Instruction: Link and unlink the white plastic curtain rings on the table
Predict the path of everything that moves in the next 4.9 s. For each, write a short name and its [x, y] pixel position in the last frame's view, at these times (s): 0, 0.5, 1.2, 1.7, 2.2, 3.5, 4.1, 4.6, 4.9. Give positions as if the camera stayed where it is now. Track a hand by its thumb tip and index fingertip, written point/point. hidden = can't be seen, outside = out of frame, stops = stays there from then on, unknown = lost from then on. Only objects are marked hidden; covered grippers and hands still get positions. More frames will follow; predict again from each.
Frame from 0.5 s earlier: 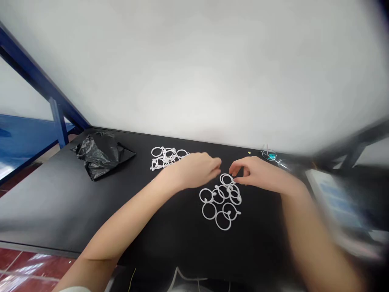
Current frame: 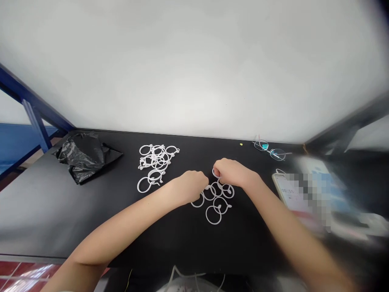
bunch of white curtain rings: [220, 182] [222, 154] [229, 156] [231, 161] [224, 156] [215, 154] [217, 164] [216, 175] [210, 161]
left hand: [194, 190]/[197, 193] [196, 153]/[205, 142] [217, 142]/[222, 137] [215, 134]/[218, 137] [228, 149]/[227, 145] [230, 171]/[223, 146] [235, 179]/[232, 167] [238, 191]/[259, 185] [225, 164]/[247, 152]
right hand: [229, 179]/[222, 179] [236, 163]/[231, 160] [235, 156]/[237, 153] [233, 161]/[231, 158] [228, 155]/[227, 145] [225, 154]/[226, 147] [225, 155]/[210, 149] [213, 170]/[201, 158] [206, 159]/[203, 172]

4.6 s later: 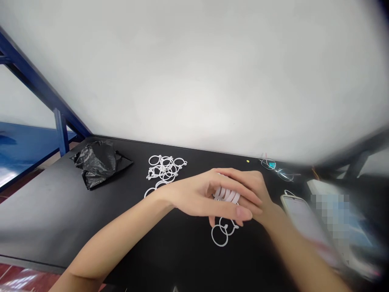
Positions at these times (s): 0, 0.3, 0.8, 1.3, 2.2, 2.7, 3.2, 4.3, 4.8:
bunch of white curtain rings: [227, 195] [222, 181] [223, 180] [214, 170] [223, 166] [221, 168] [219, 171] [218, 166] [219, 165]
left hand: [251, 215]/[271, 210] [239, 187]/[259, 176] [241, 199]/[258, 178] [229, 158]/[240, 162] [230, 154]/[240, 162] [236, 175]/[245, 166] [236, 183]/[240, 169] [232, 159]/[239, 161] [236, 170]/[233, 166]
right hand: [223, 188]/[211, 176] [218, 178]/[214, 191] [221, 178]/[221, 200] [218, 207]/[219, 204] [233, 165]/[230, 169] [243, 169]/[237, 156] [233, 184]/[235, 193] [237, 159]/[231, 165] [231, 174]/[226, 178]

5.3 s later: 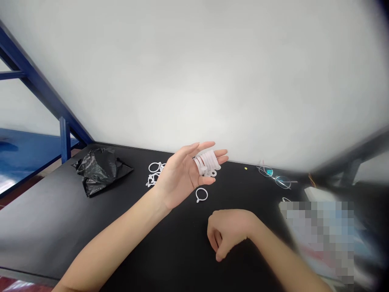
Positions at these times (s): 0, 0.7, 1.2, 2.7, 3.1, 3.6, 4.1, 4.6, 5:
bunch of white curtain rings: [207, 161] [213, 168] [231, 195] [237, 199] [236, 205] [233, 201] [238, 199] [236, 187] [243, 190]
left hand: [200, 143]/[216, 143] [207, 160]/[233, 148] unknown
right hand: [220, 264]/[225, 257] [208, 197]/[210, 203] [233, 202]/[236, 151] [226, 210]/[213, 185] [230, 185]/[211, 186] [255, 215]/[212, 180] [243, 215]/[216, 182] [241, 185]/[230, 175] [228, 186]/[236, 172]

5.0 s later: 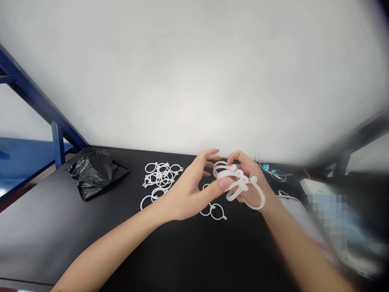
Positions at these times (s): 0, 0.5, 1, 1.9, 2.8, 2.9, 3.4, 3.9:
bunch of white curtain rings: [237, 182] [225, 178] [224, 178] [212, 186] [209, 187] [209, 187] [206, 182] [203, 180]
left hand: [231, 186]/[224, 153] [222, 196]/[235, 157] [209, 182]/[224, 156] [215, 182]/[217, 187] [219, 191]/[218, 190] [219, 191]/[215, 194] [215, 186]/[227, 170] [213, 187]/[227, 166]
right hand: [223, 180]/[230, 166] [224, 183]/[223, 164] [215, 194]/[218, 167] [209, 181]/[203, 177] [214, 176]/[207, 163] [216, 176]/[209, 162] [201, 194]/[209, 180] [206, 190]/[206, 176]

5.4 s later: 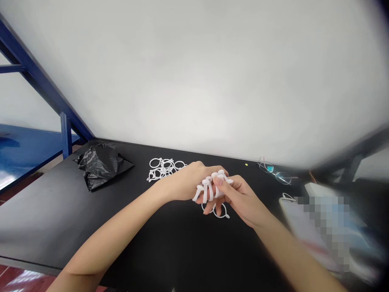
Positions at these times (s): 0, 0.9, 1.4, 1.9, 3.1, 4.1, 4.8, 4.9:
bunch of white curtain rings: [212, 187] [211, 186] [212, 184] [219, 178] [230, 170] [233, 178] [241, 176] [244, 179]
left hand: [209, 190]/[226, 184] [215, 188]/[228, 183] [219, 189]/[233, 174] [206, 174]/[205, 180] [211, 167]/[203, 175] [216, 169]/[203, 177] [216, 167]/[202, 178] [216, 164]/[199, 176]
right hand: [214, 176]/[200, 199] [219, 180]/[211, 205] [211, 191]/[205, 203] [214, 185]/[210, 195] [217, 176]/[216, 186] [213, 184]/[208, 189] [224, 184]/[216, 193] [223, 185]/[216, 194]

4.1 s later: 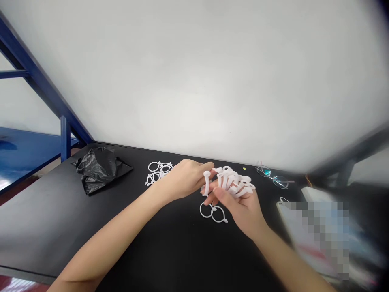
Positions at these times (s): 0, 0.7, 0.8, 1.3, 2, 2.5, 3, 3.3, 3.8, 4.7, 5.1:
bunch of white curtain rings: [230, 182] [238, 180] [240, 182] [191, 166] [158, 176] stops
white curtain ring: [206, 210] [206, 210] [206, 210] [206, 210] [206, 210] [206, 210] [202, 200] [205, 170] [217, 179] [208, 165] [201, 159]
white curtain ring: [218, 214] [218, 214] [218, 214] [218, 214] [218, 214] [218, 214] [222, 199] [222, 193] [223, 190] [203, 204] [224, 177]
white curtain ring: [208, 191] [208, 191] [208, 191] [208, 191] [208, 191] [208, 191] [218, 191] [219, 188] [220, 180] [204, 168] [195, 156]
left hand: [214, 173]/[201, 181] [214, 171]/[200, 181] [214, 168]/[197, 180] [158, 141]/[159, 144] [145, 135]/[151, 141] [201, 192]/[201, 183] [200, 192]/[202, 194] [209, 171]/[211, 166] [228, 179]/[227, 168] [214, 160]/[215, 153] [215, 159]/[225, 160]
right hand: [211, 187]/[206, 193] [221, 187]/[214, 197] [221, 189]/[213, 198] [179, 174]/[180, 178] [167, 189]/[165, 179] [222, 207]/[212, 196] [225, 194]/[226, 193] [224, 191]/[224, 191] [230, 175]/[231, 173] [205, 198]/[206, 202] [221, 176]/[225, 185]

